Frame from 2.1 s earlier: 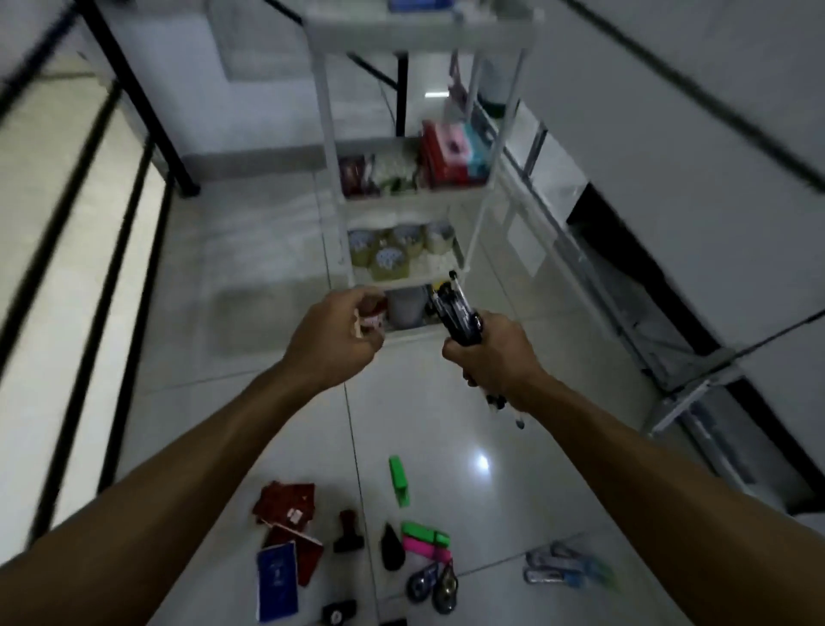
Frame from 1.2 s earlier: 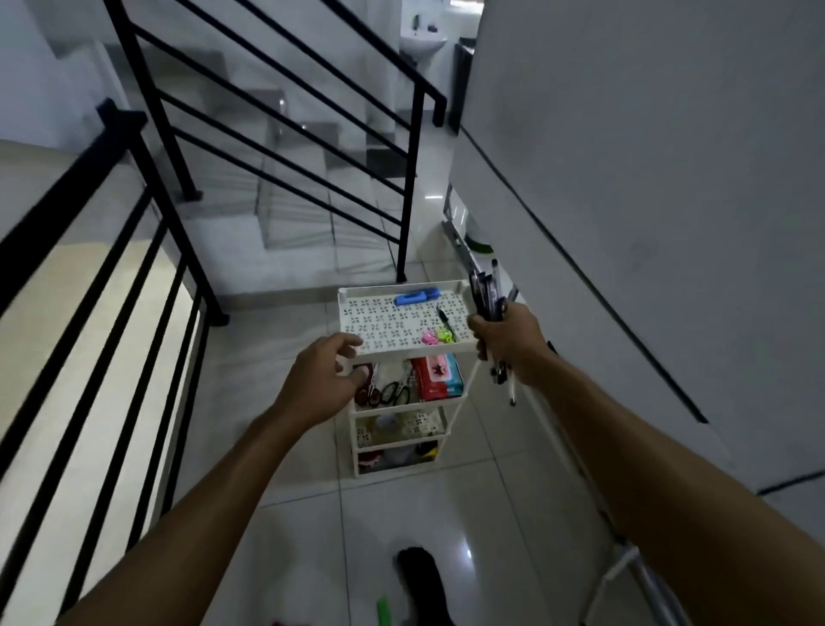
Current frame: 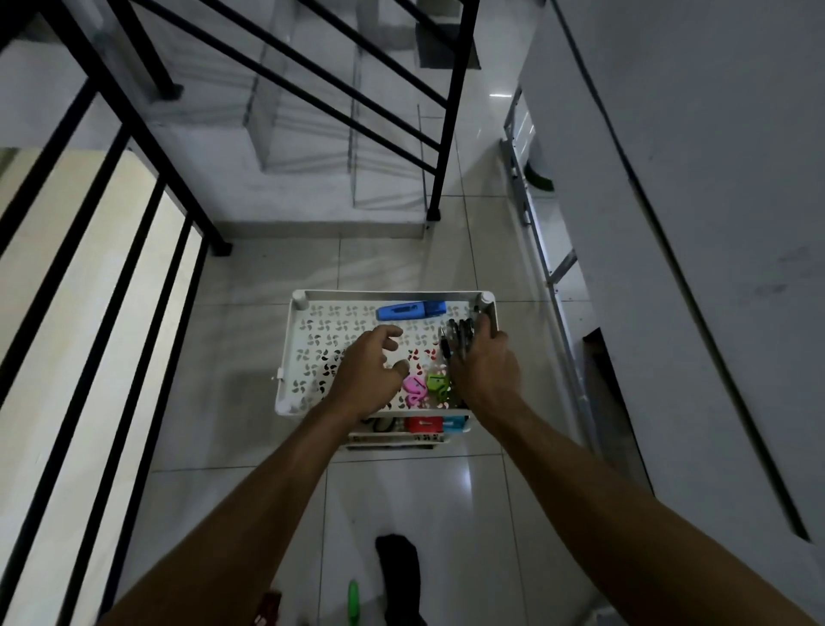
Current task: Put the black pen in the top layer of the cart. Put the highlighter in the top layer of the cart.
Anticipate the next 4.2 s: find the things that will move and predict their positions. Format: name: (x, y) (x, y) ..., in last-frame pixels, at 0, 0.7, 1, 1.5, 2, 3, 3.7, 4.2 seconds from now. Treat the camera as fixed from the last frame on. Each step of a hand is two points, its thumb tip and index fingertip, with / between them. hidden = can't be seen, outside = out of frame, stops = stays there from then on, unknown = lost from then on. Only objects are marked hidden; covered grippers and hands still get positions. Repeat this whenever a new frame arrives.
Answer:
bunch of black pens: (462, 343) (472, 343) (476, 338) (479, 330) (480, 327) (464, 374) stops
pink sharpener: (414, 388) (414, 388) (414, 388) (409, 377) (405, 365) (406, 375) stops
lime green sharpener: (437, 385) (437, 385) (439, 366) (419, 367) (417, 346) (414, 354) stops
left hand: (409, 360)/(402, 329) (418, 358)/(413, 327) (417, 362)/(415, 333) (411, 387)/(415, 350) (403, 377)/(404, 339) outside outside outside/(339, 605)
right hand: (451, 347)/(476, 322) (434, 377)/(440, 333) (447, 384)/(461, 338) (432, 388)/(431, 352) (419, 362)/(422, 339) outside outside outside

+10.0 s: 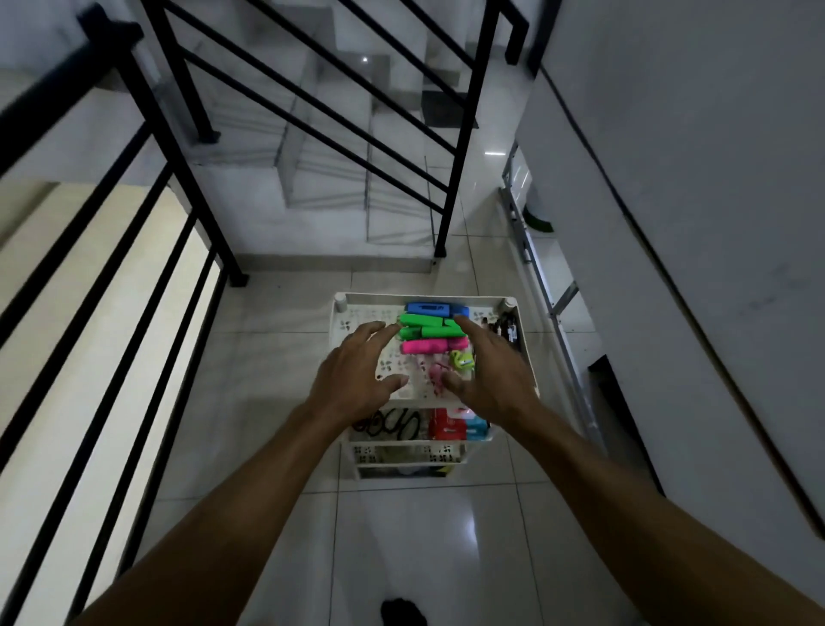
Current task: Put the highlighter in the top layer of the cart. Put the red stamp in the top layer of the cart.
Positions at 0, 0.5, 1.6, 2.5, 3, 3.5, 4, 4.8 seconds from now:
left hand: (408, 375)/(396, 317) outside outside outside outside outside outside outside
right hand: (435, 372)/(458, 315) outside outside outside outside outside outside outside

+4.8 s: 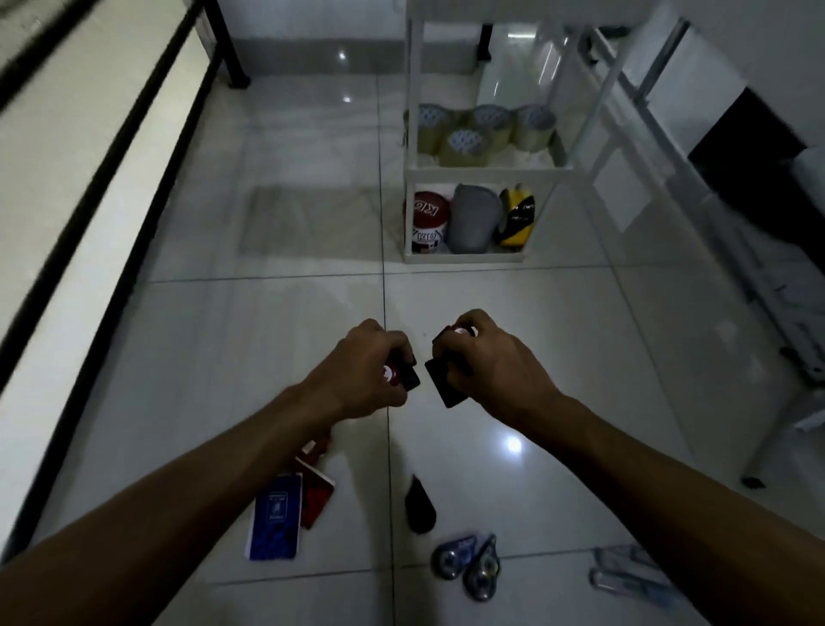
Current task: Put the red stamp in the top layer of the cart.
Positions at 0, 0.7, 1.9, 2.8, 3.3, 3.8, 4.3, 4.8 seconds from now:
red stamp with black base: (397, 359) hidden outside outside outside outside outside outside
red stamp with black base: (394, 376) hidden outside outside outside outside outside outside
red stamp with black base: (459, 339) hidden outside outside outside outside outside outside
red stamp with black base: (449, 381) hidden outside outside outside outside outside outside

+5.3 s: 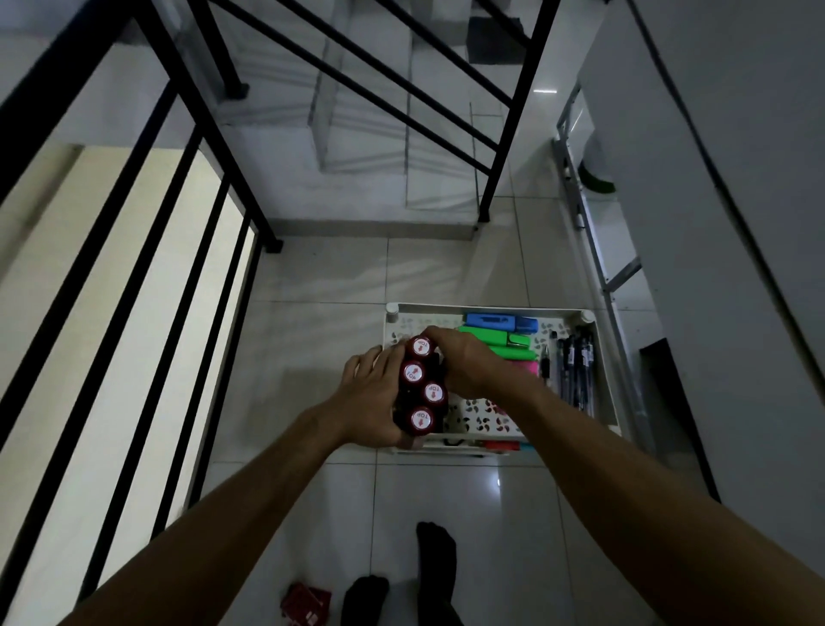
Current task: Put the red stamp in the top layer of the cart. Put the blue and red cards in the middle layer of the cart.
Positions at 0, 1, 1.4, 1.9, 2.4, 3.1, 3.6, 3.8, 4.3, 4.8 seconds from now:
red stamp with black base: (432, 392) (434, 386) (413, 387) (413, 387) hidden hidden hidden hidden hidden hidden
stack of blue and red cards: (305, 605) (305, 605) (305, 605) (305, 605) (305, 605) (305, 605) (307, 595) (316, 587) stops
left hand: (427, 438)/(408, 334) (419, 456)/(390, 350) (408, 464)/(393, 369) (389, 537)/(368, 456) outside/(369, 604) outside/(274, 625) outside outside outside outside/(293, 623)
right hand: (434, 370)/(421, 341) (443, 420)/(434, 376) (438, 423)/(439, 373) (476, 540)/(486, 481) outside/(467, 607) (330, 625)/(330, 591) (312, 618)/(313, 586) (321, 625)/(318, 594) (323, 619)/(323, 610) outside/(323, 620)

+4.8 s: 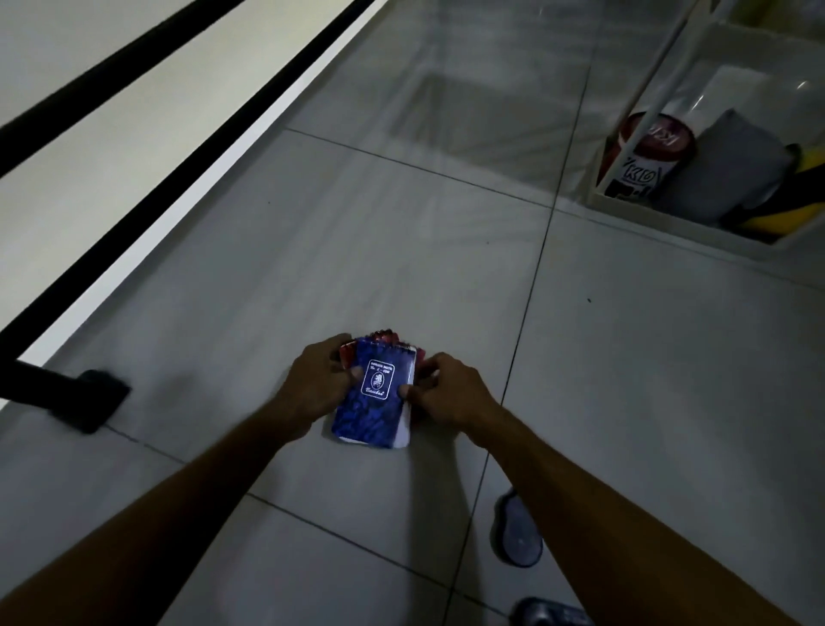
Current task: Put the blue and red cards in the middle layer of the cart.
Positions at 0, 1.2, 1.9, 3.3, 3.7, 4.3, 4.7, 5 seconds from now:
stack of blue and red cards: (376, 391) (489, 276) outside outside outside outside outside outside
left hand: (361, 370)/(366, 340) (411, 242)/(399, 232) outside outside outside outside outside outside
right hand: (399, 392)/(416, 374) (493, 262)/(501, 246) outside outside outside outside outside outside

